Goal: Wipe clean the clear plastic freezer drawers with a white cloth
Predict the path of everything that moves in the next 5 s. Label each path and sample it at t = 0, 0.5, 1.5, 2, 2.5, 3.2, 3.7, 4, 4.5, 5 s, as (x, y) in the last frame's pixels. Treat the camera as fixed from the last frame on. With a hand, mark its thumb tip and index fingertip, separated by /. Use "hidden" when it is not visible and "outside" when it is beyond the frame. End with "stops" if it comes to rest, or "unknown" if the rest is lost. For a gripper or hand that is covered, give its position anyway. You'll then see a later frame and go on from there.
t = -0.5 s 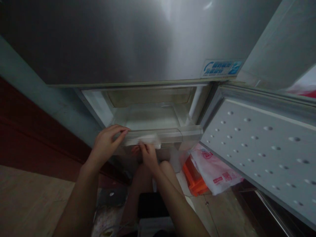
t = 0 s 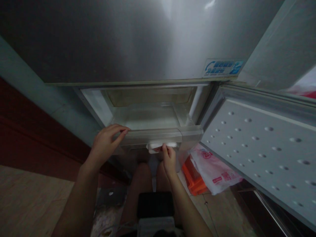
white cloth: (160, 146) (138, 149) (137, 146) (157, 141) (167, 139) (168, 147) (168, 138) (168, 137) (154, 139) (146, 142)
right hand: (163, 144)/(158, 150) (128, 150)/(127, 158) (127, 148)/(127, 158) (164, 142)/(159, 146) (174, 142)/(167, 145) (175, 147)/(167, 151) (175, 141)/(167, 146) (172, 138)/(167, 144) (151, 137)/(142, 149) (143, 141)/(137, 153)

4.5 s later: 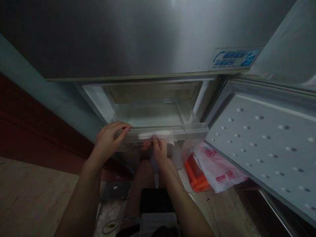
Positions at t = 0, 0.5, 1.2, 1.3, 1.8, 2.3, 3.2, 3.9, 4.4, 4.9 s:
white cloth: (157, 137) (149, 140) (146, 139) (142, 140) (163, 145) (151, 145) (166, 149) (159, 146) (141, 147) (138, 160)
right hand: (153, 134)/(144, 147) (146, 138)/(139, 150) (142, 141)/(138, 150) (136, 142)/(132, 152) (163, 143)/(159, 151) (146, 143)/(142, 153) (165, 151)/(161, 157) (153, 146)/(150, 153) (134, 149)/(131, 157) (139, 162)/(139, 170)

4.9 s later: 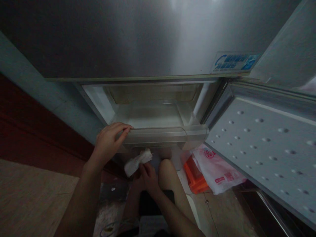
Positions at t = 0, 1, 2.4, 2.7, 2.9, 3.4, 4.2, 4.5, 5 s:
white cloth: (138, 162) (172, 153) (137, 156) (164, 168) (175, 173) (188, 171) stops
clear plastic freezer drawer: (154, 131) (154, 131) (154, 131) (154, 131) (154, 131) (156, 129) (155, 120) (155, 115) (153, 111)
left hand: (129, 129)/(131, 130) (129, 129)/(132, 130) (125, 127)/(131, 125) (133, 140)/(141, 135) (158, 155)/(166, 152) (161, 136)/(166, 139) (160, 120)/(164, 125) (161, 113)/(165, 118) (158, 108)/(163, 112)
right hand: (139, 164)/(139, 172) (174, 154)/(168, 160) (141, 157)/(137, 163) (163, 171)/(160, 173) (178, 174)/(174, 177) (190, 174)/(186, 179) (194, 174)/(190, 180) stops

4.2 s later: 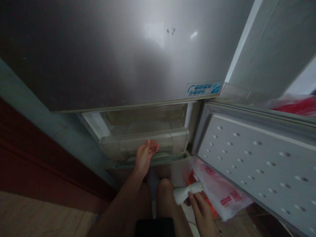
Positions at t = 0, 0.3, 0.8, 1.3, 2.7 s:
white cloth: (187, 192) (187, 193) (186, 191) (187, 191) (184, 180)
clear plastic freezer drawer: (145, 139) (146, 134) (146, 129) (146, 127) (145, 130)
left hand: (151, 139)/(156, 142) (152, 131)/(157, 135) (151, 126)/(156, 130) (153, 124)/(156, 127) unknown
right hand: (189, 194)/(187, 203) (189, 195)/(188, 205) (188, 193)/(186, 203) (189, 193)/(187, 202) (186, 184)/(182, 196)

